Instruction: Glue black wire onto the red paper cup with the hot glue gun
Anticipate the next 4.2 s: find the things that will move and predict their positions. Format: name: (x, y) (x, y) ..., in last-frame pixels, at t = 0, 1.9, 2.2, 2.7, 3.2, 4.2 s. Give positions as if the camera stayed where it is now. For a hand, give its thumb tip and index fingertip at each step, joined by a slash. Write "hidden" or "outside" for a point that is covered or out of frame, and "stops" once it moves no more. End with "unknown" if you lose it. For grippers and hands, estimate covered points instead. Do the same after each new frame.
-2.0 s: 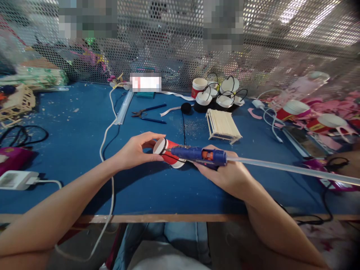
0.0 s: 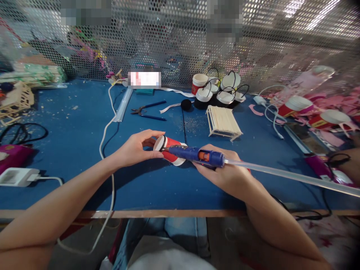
blue hot glue gun: (199, 155) (203, 151) (200, 154) (201, 153) (203, 145) hidden
left hand: (163, 157)/(165, 135) (162, 160)/(168, 134) (162, 158)/(166, 134) (162, 158)/(165, 133) (161, 159)/(166, 132) (162, 155)/(163, 127)
right hand: (196, 160)/(199, 161) (196, 158)/(200, 157) (195, 161)/(199, 161) (195, 159)/(199, 160) (195, 152)/(198, 156) unknown

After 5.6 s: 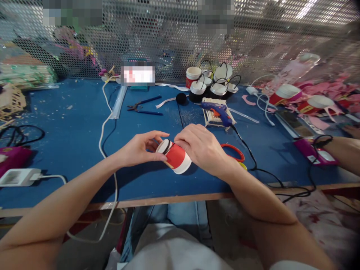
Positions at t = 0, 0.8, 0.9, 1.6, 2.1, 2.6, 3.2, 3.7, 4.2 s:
left hand: (166, 159)/(169, 138) (167, 164)/(172, 142) (167, 165)/(172, 142) (165, 166)/(172, 132) (163, 162)/(171, 127) (167, 154)/(171, 127) (168, 162)/(171, 130) (167, 157)/(170, 128) (165, 155)/(170, 131)
right hand: (178, 138)/(177, 144) (176, 140)/(176, 144) (176, 140)/(176, 144) (175, 141)/(178, 145) (174, 141)/(178, 144) (176, 135)/(180, 140) (173, 139)/(177, 143) (170, 145)/(176, 150) (172, 144)/(176, 148)

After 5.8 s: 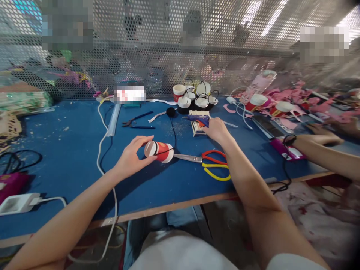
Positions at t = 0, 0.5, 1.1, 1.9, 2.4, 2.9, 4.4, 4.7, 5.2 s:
blue hot glue gun: (196, 124) (190, 125) (183, 144) (181, 151) (183, 150) (185, 149) (184, 143) (183, 149) (181, 155)
black wire: (168, 150) (164, 149) (159, 148) (159, 151) (160, 151) (160, 154) (163, 156) (160, 153) (160, 152)

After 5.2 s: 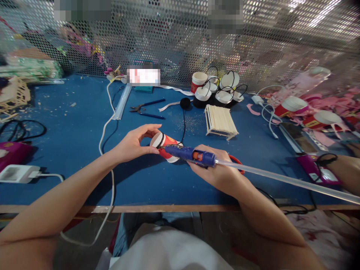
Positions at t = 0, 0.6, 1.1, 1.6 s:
blue hot glue gun: (192, 155) (199, 144) (197, 149) (195, 153)
right hand: (191, 160)/(195, 163) (191, 150)/(197, 152) (192, 155)/(196, 155) (192, 158)/(195, 160)

